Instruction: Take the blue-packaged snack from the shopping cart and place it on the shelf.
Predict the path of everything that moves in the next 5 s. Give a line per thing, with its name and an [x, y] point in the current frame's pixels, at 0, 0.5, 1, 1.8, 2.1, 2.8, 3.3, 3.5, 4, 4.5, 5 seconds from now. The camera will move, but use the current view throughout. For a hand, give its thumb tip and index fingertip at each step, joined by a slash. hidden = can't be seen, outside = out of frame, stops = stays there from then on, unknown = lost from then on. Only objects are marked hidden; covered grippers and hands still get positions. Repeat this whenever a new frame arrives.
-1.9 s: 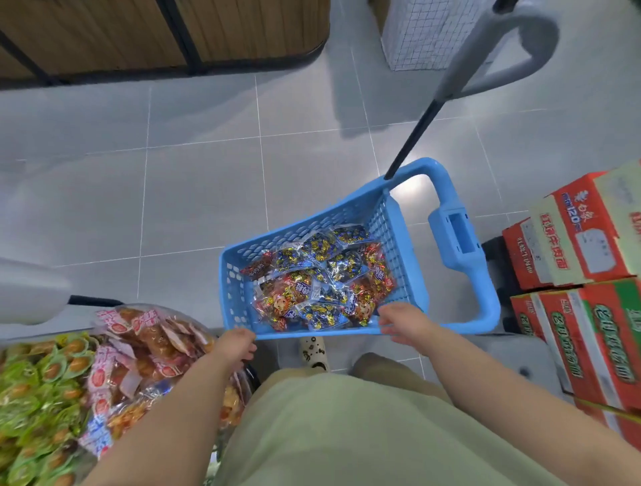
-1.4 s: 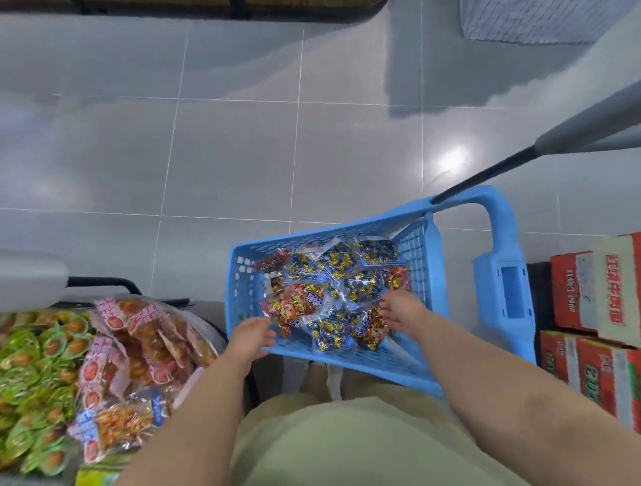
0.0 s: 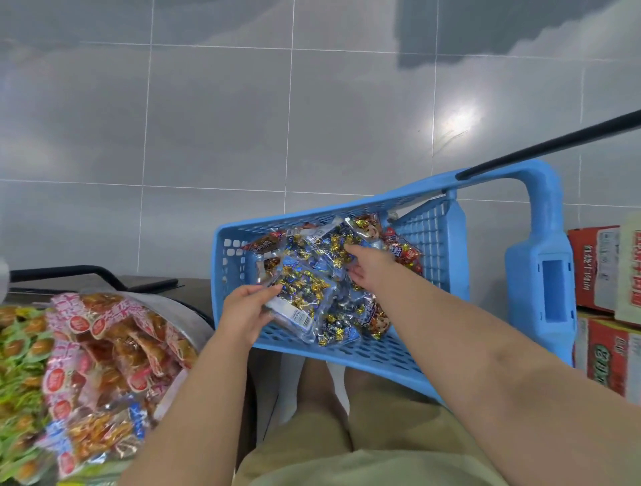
blue snack packet: [299, 297] [299, 299] [285, 298] [254, 313] [178, 423] outside outside outside outside outside outside
blue snack packet: [335, 243] [313, 294] [291, 292] [259, 304] [184, 407] outside outside outside outside outside outside
blue snack packet: [381, 262] [381, 262] [362, 268] [345, 308] [269, 430] outside outside outside outside outside outside
left hand: [280, 289]/[266, 290] [278, 294]/[282, 282] [286, 284]/[277, 283] [251, 299]/[240, 297] [185, 410]/[165, 393] outside outside outside outside outside outside
right hand: [342, 245]/[357, 251] [322, 296]/[334, 293] [374, 264]/[387, 280] [347, 292]/[388, 248] [282, 365]/[294, 332] outside outside outside outside outside outside

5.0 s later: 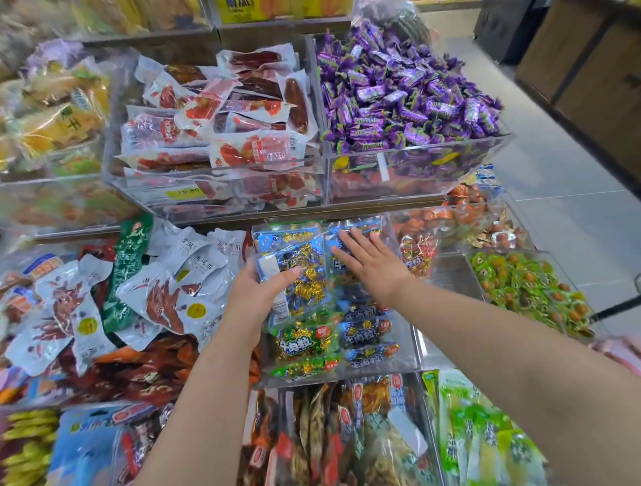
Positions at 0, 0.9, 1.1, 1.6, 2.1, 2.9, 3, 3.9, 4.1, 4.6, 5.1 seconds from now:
blue snack packet: [292, 269] [314, 262] [312, 252] [319, 266] [321, 261] [306, 259] [305, 260] [323, 264] [353, 264] [351, 279] [355, 278]
blue snack packet: [295, 275] [396, 234] [349, 255] [361, 268] [346, 271] [358, 258] [357, 259] [362, 254] stops
left hand: [303, 268]/[283, 254] [304, 244]/[283, 251] [319, 244]/[323, 245] [319, 251]/[317, 248] [340, 278]/[310, 247] [311, 257]/[300, 248] [310, 258]/[299, 248] [310, 276]/[305, 257] [334, 272]/[335, 276] [330, 311]/[326, 299] [337, 332]/[319, 269]
right hand: [370, 271]/[337, 239] [385, 250]/[391, 242] [340, 312]/[352, 299] [341, 294]/[360, 233] [351, 276]/[386, 228] [365, 277]/[348, 253] [359, 287]/[347, 250] [372, 262]/[375, 228] [383, 278]/[389, 214] [376, 283]/[381, 276] [378, 276]/[360, 270]

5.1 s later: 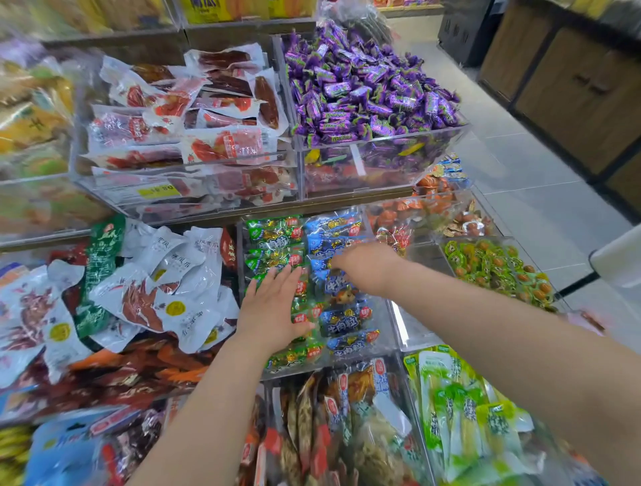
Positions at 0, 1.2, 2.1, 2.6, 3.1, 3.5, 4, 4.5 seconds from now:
blue snack packet: [334, 269] [336, 284] hidden hidden hidden hidden hidden hidden
left hand: [318, 321]/[297, 261] [288, 281]/[292, 280] outside outside outside outside outside outside
right hand: [355, 265]/[338, 261] [360, 283]/[353, 274] outside outside outside outside outside outside

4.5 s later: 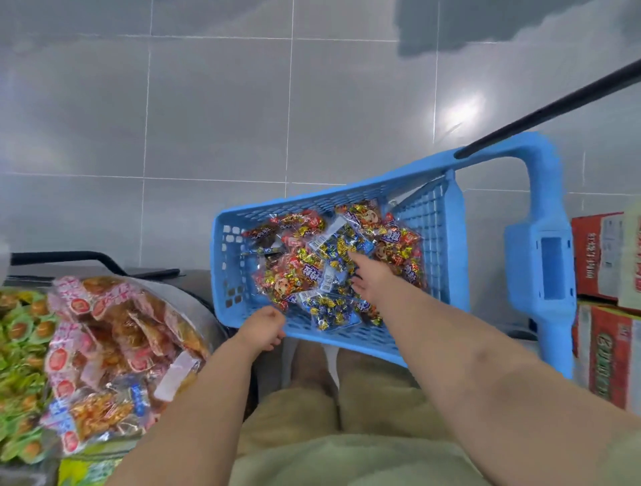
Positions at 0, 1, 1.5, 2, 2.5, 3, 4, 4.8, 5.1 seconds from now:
blue snack packet: [339, 246] [284, 297] [269, 284] [270, 304] [262, 300] [224, 314] outside outside outside
blue snack packet: [339, 283] [346, 273] [337, 272] [300, 293] [279, 299] [237, 313] outside outside outside
blue snack packet: [330, 310] [330, 310] [330, 310] [330, 310] [326, 307] [302, 278] outside outside outside
left hand: [280, 313]/[283, 318] [288, 285]/[285, 284] [277, 277]/[265, 273] [279, 287]/[274, 282] [272, 294]/[262, 289] [228, 312]/[210, 313] outside outside outside
right hand: [344, 254]/[353, 264] [340, 265]/[375, 255] [337, 261]/[348, 256] [296, 274]/[309, 256] [323, 304]/[353, 292] [301, 268]/[332, 229] outside outside outside

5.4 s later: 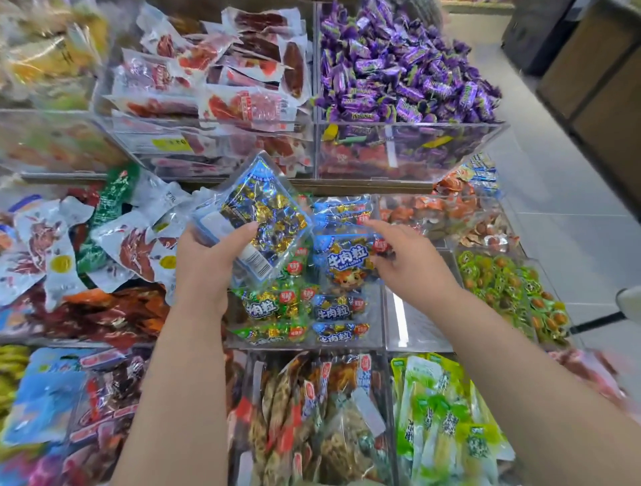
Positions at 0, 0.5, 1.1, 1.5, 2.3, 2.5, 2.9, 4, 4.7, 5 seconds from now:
blue snack packet: [248, 213] [252, 228] [259, 226] [295, 248] [294, 243] [283, 250] [258, 249] [313, 251] [352, 289] [336, 301]
blue snack packet: [262, 220] [265, 234] [272, 229] [315, 251] [359, 244] [365, 250] [356, 267] [344, 264] stops
blue snack packet: [347, 261] [332, 260] [344, 239] stops
left hand: [253, 223]/[226, 221] [259, 231]/[235, 229] [266, 231]/[242, 226] [311, 259]/[281, 245] [301, 240]/[306, 230] [285, 243]/[292, 239] [263, 248]/[264, 243] [325, 264]/[327, 235] [229, 265]/[226, 263] [228, 272]/[228, 261]
right hand: [374, 256]/[363, 219] [360, 277]/[345, 236] [327, 284]/[321, 238] [341, 266]/[340, 242] [365, 252]/[365, 230] [363, 230]/[374, 237] [360, 276]/[359, 258] [345, 225]/[334, 248] [369, 287]/[371, 265] [348, 308]/[363, 293]

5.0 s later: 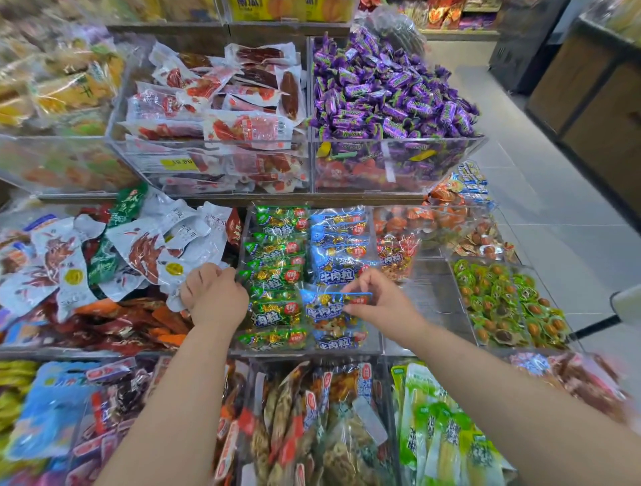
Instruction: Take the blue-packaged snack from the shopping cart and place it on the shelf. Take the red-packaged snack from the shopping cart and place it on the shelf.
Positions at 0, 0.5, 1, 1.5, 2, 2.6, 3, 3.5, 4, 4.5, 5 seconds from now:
left hand: [230, 282]/[230, 272] [230, 278]/[228, 276] [230, 280]/[230, 275] [230, 279]/[228, 274] [228, 282]/[227, 277] [591, 417]/[586, 410] outside outside outside outside outside
right hand: [345, 312]/[358, 296] [334, 343]/[327, 281] [322, 333]/[311, 266] [310, 326]/[309, 255] [367, 319]/[359, 294] outside outside outside outside outside outside

